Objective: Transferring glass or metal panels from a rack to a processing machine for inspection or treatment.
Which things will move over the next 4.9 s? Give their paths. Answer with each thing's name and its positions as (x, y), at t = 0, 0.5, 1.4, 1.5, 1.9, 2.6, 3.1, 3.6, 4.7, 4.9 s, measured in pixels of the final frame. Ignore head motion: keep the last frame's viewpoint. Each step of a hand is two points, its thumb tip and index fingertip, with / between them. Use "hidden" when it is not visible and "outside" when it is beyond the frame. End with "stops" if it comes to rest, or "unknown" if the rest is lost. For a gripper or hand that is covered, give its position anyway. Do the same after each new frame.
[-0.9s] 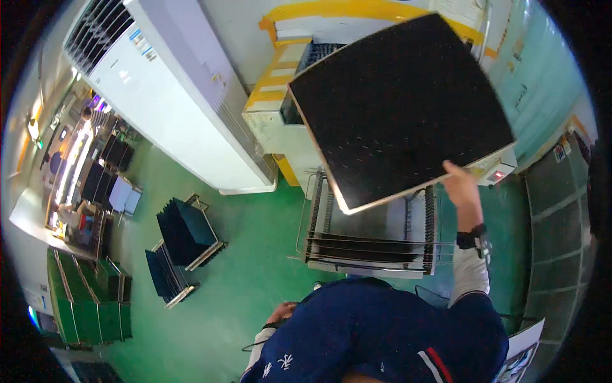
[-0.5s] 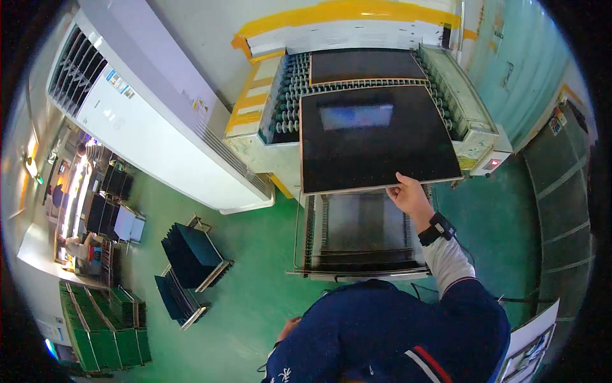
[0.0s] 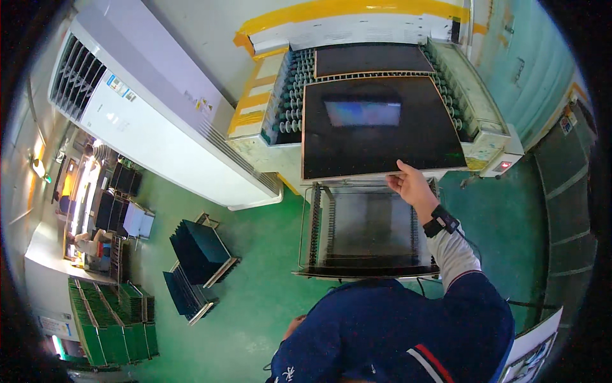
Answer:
black glossy copper-edged panel: (379, 124) (376, 115) (372, 110) (368, 109) (345, 116) stops
black glossy copper-edged panel: (368, 257) (368, 257) (368, 257) (368, 257) (368, 257) (368, 257) (368, 257) (352, 247) (384, 138) (401, 126)
right hand: (401, 161)/(395, 169) (398, 151)/(396, 157) (399, 140)/(394, 146) (398, 139)/(393, 146) (380, 214)/(378, 212) (380, 250)/(382, 245) (379, 241)/(382, 241) (380, 248)/(385, 242) (466, 176)/(467, 183) (463, 177)/(463, 180)

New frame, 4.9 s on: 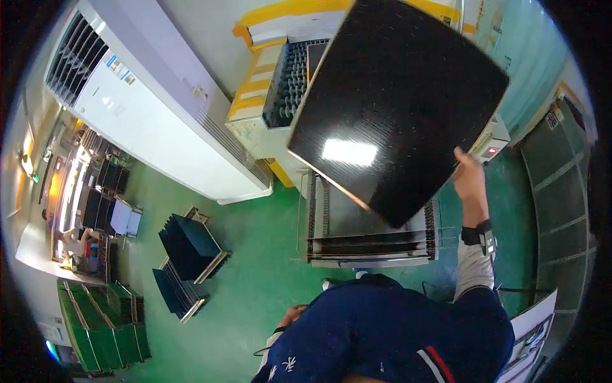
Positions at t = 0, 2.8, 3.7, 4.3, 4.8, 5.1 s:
black glossy copper-edged panel: (400, 107) (375, 110) (360, 103) (356, 91) stops
left hand: (307, 307)/(308, 307) (311, 304)/(312, 304) (319, 316)/(318, 313) (284, 313)/(287, 312) (269, 325)/(273, 322) (260, 321)/(266, 321)
right hand: (457, 153)/(457, 156) (399, 150)/(395, 156) (396, 131)/(391, 137) (379, 144)/(375, 149) (272, 187)/(273, 187) (237, 199)/(237, 194)

